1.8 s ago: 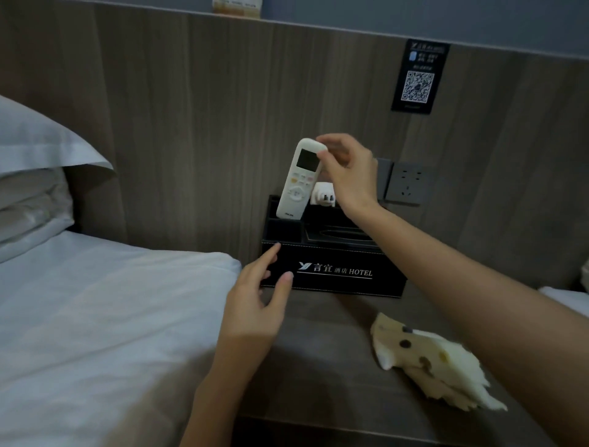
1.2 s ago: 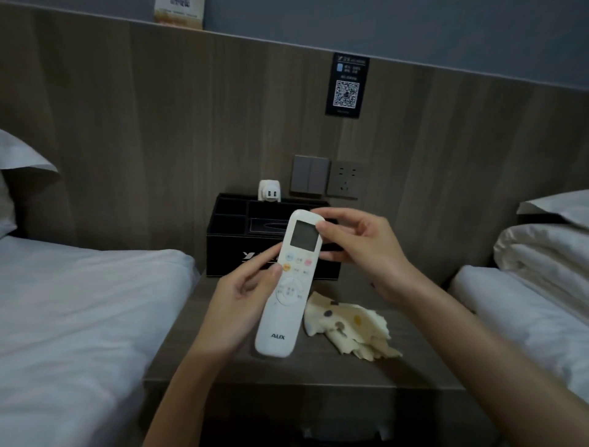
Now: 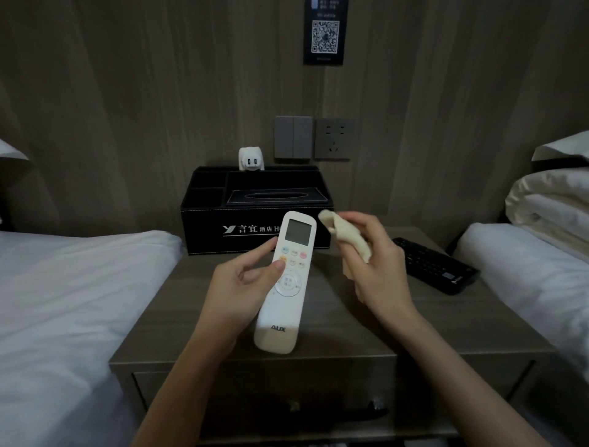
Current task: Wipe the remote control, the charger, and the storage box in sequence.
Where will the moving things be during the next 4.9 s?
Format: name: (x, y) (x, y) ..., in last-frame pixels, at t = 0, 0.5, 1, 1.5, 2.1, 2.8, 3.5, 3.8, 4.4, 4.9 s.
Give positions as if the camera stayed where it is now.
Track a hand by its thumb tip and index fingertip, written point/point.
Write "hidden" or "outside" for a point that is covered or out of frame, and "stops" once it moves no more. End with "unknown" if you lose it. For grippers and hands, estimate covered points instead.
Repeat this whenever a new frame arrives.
white AUX remote control: (287, 280) (313, 270) (270, 247) (237, 232) (288, 237) (270, 239) (317, 269) (340, 280) (302, 259) (255, 242)
cream polka-dot cloth: (351, 240) (330, 223) (292, 267) (348, 293) (388, 299) (388, 299) (367, 217) (361, 222) (321, 251) (311, 287)
left hand: (285, 265)/(282, 234) (308, 259)/(301, 229) (265, 239)/(248, 216) (228, 229)/(206, 207) (276, 233)/(264, 209) (270, 243)/(243, 196) (316, 268)/(304, 216) (341, 279)/(333, 225) (301, 256)/(285, 211) (257, 239)/(227, 202)
right hand: (339, 238)/(338, 215) (333, 250)/(324, 208) (308, 292)/(282, 255) (323, 310)/(301, 288) (295, 291)/(297, 236) (301, 294)/(301, 251) (364, 227)/(355, 186) (357, 236)/(345, 187) (325, 273)/(296, 224) (323, 304)/(282, 273)

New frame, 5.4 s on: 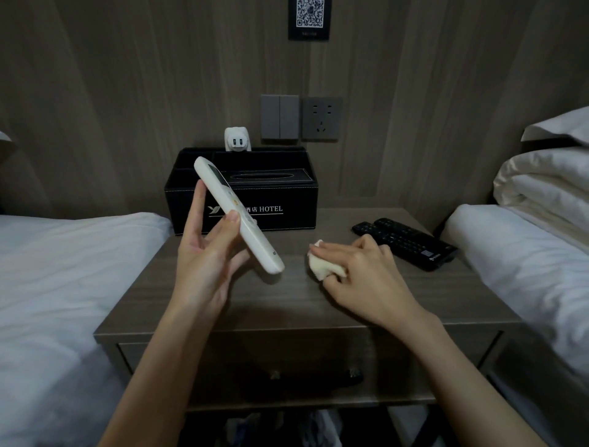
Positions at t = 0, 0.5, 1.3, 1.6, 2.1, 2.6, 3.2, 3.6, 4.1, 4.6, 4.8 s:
white AUX remote control: (239, 216) (272, 214) (257, 218) (256, 222) (278, 236) (307, 250) (262, 226) (234, 223) (274, 236) (308, 248) (303, 248)
cream polka-dot cloth: (328, 265) (337, 287) (337, 287) (337, 287) (348, 233) (346, 218) (303, 252) (301, 275) (331, 236) (330, 223) (323, 225)
left hand: (241, 216)/(206, 179) (273, 221)/(224, 179) (253, 216)/(228, 173) (249, 219)/(229, 177) (269, 227)/(261, 184) (300, 239)/(297, 192) (257, 219)/(238, 175) (227, 213)/(203, 178) (268, 226)/(255, 184) (306, 242)/(305, 199) (301, 240)/(298, 198)
right hand: (323, 273)/(306, 241) (291, 253)/(291, 221) (286, 251)/(283, 222) (304, 252)/(304, 222) (341, 229)/(331, 212) (330, 197)/(322, 167) (291, 251)/(280, 217) (288, 274)/(269, 247) (316, 225)/(312, 195) (321, 207)/(312, 167) (314, 215)/(302, 175)

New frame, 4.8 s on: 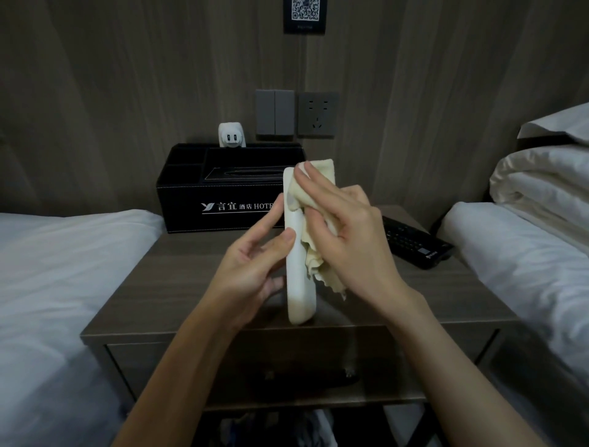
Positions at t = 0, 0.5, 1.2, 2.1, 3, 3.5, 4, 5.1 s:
white AUX remote control: (297, 245) (242, 223) (204, 216) (317, 204) (370, 250) (375, 251) (348, 244) (348, 244)
cream polka-dot cloth: (318, 221) (279, 263) (291, 288) (316, 293) (318, 278) (307, 275) (281, 270) (245, 256)
left hand: (296, 238)/(293, 194) (237, 213)/(224, 182) (193, 207)/(172, 186) (298, 223)/(269, 179) (345, 285)/(339, 264) (329, 276)/(319, 256) (290, 260)/(288, 240) (244, 244)/(249, 232)
right hand: (309, 212)/(297, 170) (269, 263)/(248, 227) (285, 288)/(259, 267) (348, 224)/(346, 204) (392, 256)/(391, 235) (380, 261)/(393, 251) (333, 207)/(327, 189) (217, 136)/(223, 117)

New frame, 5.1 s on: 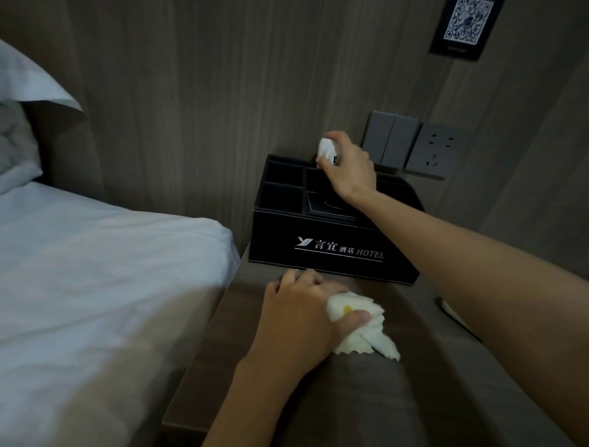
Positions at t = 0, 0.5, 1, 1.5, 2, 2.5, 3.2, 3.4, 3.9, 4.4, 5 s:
cream polka-dot cloth: (354, 323) (366, 324) (465, 393) (465, 393) (465, 393) (440, 382) (510, 384) (514, 385) (523, 409) (587, 386) (484, 375)
white plug-in device with clear bottle (charger): (328, 153) (338, 133) (406, 211) (437, 318) (415, 339) (378, 324) (426, 344) (421, 337) (406, 309) (462, 342) (410, 301)
left hand: (370, 317)/(351, 284) (371, 297)/(354, 287) (419, 348)/(435, 325) (433, 428)/(413, 274) (433, 410)/(425, 291) (410, 386)/(383, 277) (465, 405)/(456, 302) (465, 400)/(439, 294) (449, 379)/(406, 271) (498, 432)/(468, 298) (448, 375)/(406, 262)
right hand: (320, 156)/(329, 135) (334, 132)/(339, 107) (405, 214)/(423, 172) (455, 331)/(437, 268) (454, 345)/(436, 276) (434, 393)/(419, 359) (474, 370)/(474, 294) (476, 378)/(469, 304) (481, 395)/(470, 335) (524, 356)/(509, 279) (455, 361)/(424, 311)

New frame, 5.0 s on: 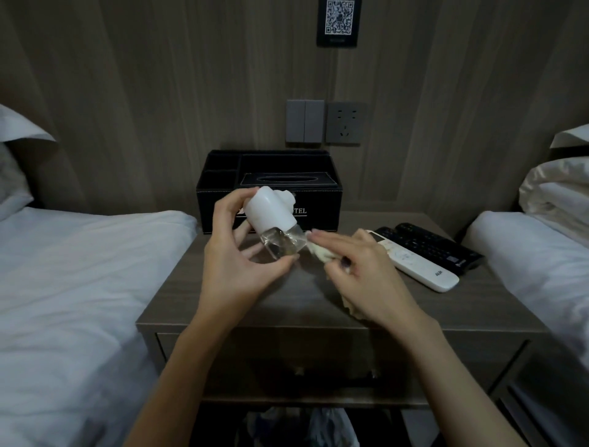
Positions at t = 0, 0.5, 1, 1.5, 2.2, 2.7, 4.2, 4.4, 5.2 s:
cream polka-dot cloth: (331, 258) (340, 292) (340, 292) (340, 292) (330, 245) (330, 263) (344, 271) (345, 249) (308, 261)
white plug-in device with clear bottle (charger): (274, 219) (292, 240) (305, 235) (278, 238) (299, 253) (283, 237) (271, 227) (291, 237) (264, 227)
left hand: (303, 259)/(263, 194) (309, 271)/(288, 203) (317, 278)/(285, 197) (299, 272)/(271, 205) (316, 292)/(300, 221) (309, 274)/(276, 211) (297, 257)/(251, 191) (308, 275)/(279, 201) (292, 258)/(252, 204)
right hand: (329, 261)/(306, 233) (290, 251)/(302, 213) (326, 242)/(325, 210) (318, 265)/(314, 241) (320, 239)/(304, 201) (325, 267)/(302, 226) (336, 270)/(312, 244) (339, 249)/(320, 211) (311, 272)/(286, 235)

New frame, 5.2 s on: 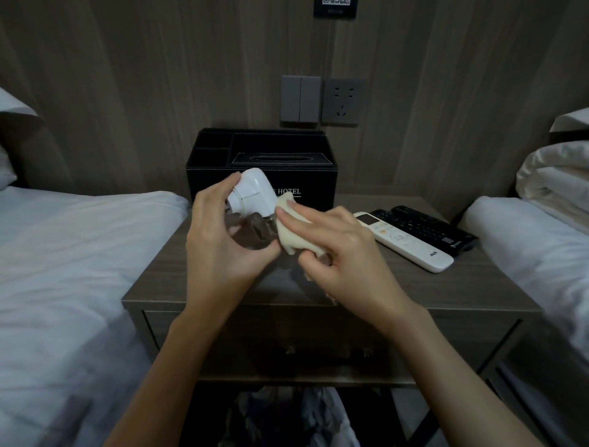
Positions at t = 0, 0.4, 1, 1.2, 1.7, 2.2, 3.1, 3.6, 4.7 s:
cream polka-dot cloth: (299, 236) (315, 226) (298, 195) (291, 189) (292, 226) (309, 222) (350, 257) (337, 239) (313, 213)
white plug-in device with clear bottle (charger): (255, 202) (259, 204) (273, 210) (268, 211) (259, 212) (268, 211) (308, 211) (273, 208) (253, 201)
left hand: (284, 235)/(242, 177) (280, 239)/(241, 178) (307, 243)/(244, 161) (302, 243)/(233, 156) (299, 239)/(232, 159) (311, 241)/(245, 166) (315, 240)/(292, 174) (277, 218)/(264, 177) (263, 204)/(238, 169)
right hand: (303, 248)/(278, 210) (314, 232)/(293, 190) (308, 216)/(286, 165) (301, 221)/(274, 172) (299, 236)/(273, 204) (311, 228)/(287, 206) (326, 221)/(321, 197) (327, 236)/(327, 207) (313, 229)/(302, 181)

